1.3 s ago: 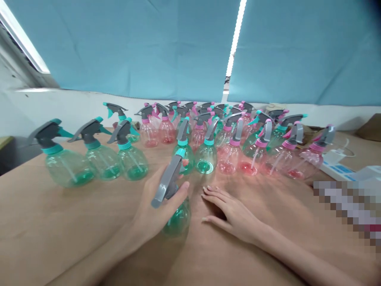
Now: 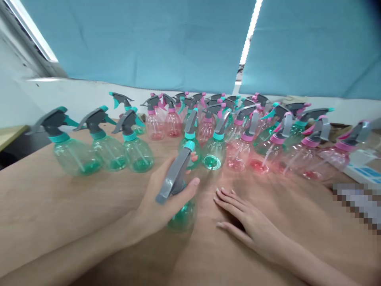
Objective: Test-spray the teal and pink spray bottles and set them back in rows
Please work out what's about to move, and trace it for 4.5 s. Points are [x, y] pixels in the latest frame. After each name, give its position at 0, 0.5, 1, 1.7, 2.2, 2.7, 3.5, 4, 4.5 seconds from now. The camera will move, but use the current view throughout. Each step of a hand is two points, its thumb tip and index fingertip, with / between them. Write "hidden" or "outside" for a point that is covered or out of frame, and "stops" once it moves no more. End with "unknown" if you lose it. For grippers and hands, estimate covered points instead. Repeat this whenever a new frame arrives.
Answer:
teal spray bottle with grey trigger head: [181, 199] [183, 196] [186, 196] [186, 193] [187, 193] [186, 193] [186, 192] [184, 191] [183, 187]
left hand: [197, 177]/[196, 159] [197, 179]/[200, 156] [195, 181]/[202, 171] [198, 178]/[206, 158] [197, 179]/[205, 158] [196, 179]/[204, 159] [195, 179]/[206, 159] [190, 182]/[201, 170] [191, 173]/[201, 156]
right hand: [221, 224]/[213, 198] [217, 218]/[209, 193] [219, 216]/[210, 193] [223, 217]/[213, 194] [223, 217]/[214, 195] unknown

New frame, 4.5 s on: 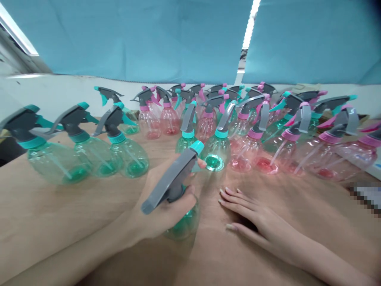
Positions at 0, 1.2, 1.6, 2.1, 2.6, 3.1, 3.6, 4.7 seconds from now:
teal spray bottle with grey trigger head: [180, 203] [181, 200] [181, 199] [179, 201] [180, 197] [182, 196] [183, 198] [201, 219]
left hand: [190, 184]/[202, 162] [193, 179]/[209, 164] [190, 183]/[204, 160] [188, 187]/[202, 169] [191, 186]/[206, 161] [194, 180]/[201, 151] [198, 184]/[201, 153] [217, 197]/[230, 182]

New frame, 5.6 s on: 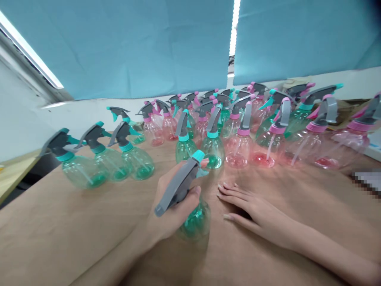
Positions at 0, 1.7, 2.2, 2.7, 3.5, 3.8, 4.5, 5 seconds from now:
teal spray bottle with grey trigger head: [190, 204] hidden [194, 213] [195, 211] [189, 215] [170, 184] [165, 159] [162, 159]

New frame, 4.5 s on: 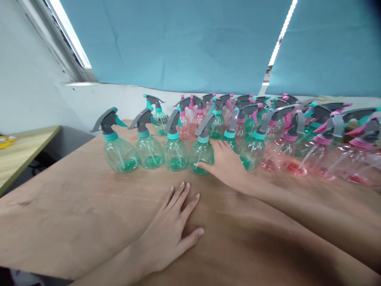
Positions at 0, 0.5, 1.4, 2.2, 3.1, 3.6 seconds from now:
teal spray bottle with grey trigger head: [202, 151] [202, 150] [201, 142] stops
teal spray bottle with grey trigger head: [229, 139] [229, 139] [226, 146] [249, 173] [295, 192] [296, 191]
left hand: [203, 231]/[198, 198] [219, 228]/[213, 193] [217, 194]/[213, 177] [228, 187]/[224, 175] [254, 157]/[239, 145] [256, 157]/[242, 145]
right hand: [198, 163]/[206, 141] [201, 163]/[209, 138] [226, 149]/[235, 133] [242, 183]/[253, 168] [291, 208]/[289, 179] [292, 207]/[290, 177]

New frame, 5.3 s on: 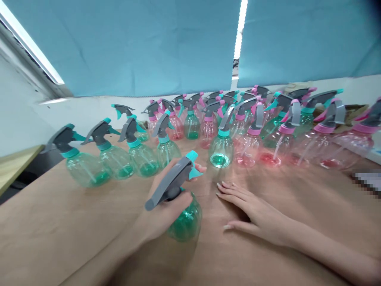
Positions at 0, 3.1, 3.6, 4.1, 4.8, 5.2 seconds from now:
left hand: [190, 193]/[204, 166] [192, 197]/[209, 188] [196, 190]/[201, 169] [195, 191]/[205, 165] [193, 197]/[205, 169] [196, 192]/[204, 170]

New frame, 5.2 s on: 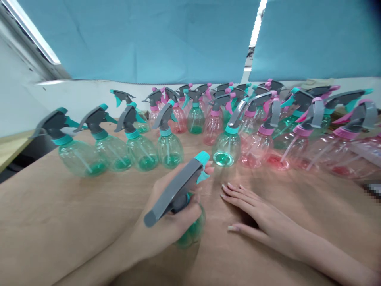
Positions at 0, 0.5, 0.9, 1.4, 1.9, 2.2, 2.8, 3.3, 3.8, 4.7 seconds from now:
teal spray bottle with grey trigger head: [185, 211] [184, 218] [184, 220] [188, 219] [192, 217] [192, 218] [192, 217] [189, 220] [189, 210] [190, 212]
left hand: [198, 195]/[209, 170] [203, 200]/[207, 181] [204, 194]/[206, 182] [207, 201]/[209, 168] [210, 205]/[209, 166] [209, 203]/[207, 165] [209, 201]/[209, 167] [204, 199]/[207, 186] [205, 194]/[198, 158] [205, 193]/[200, 160]

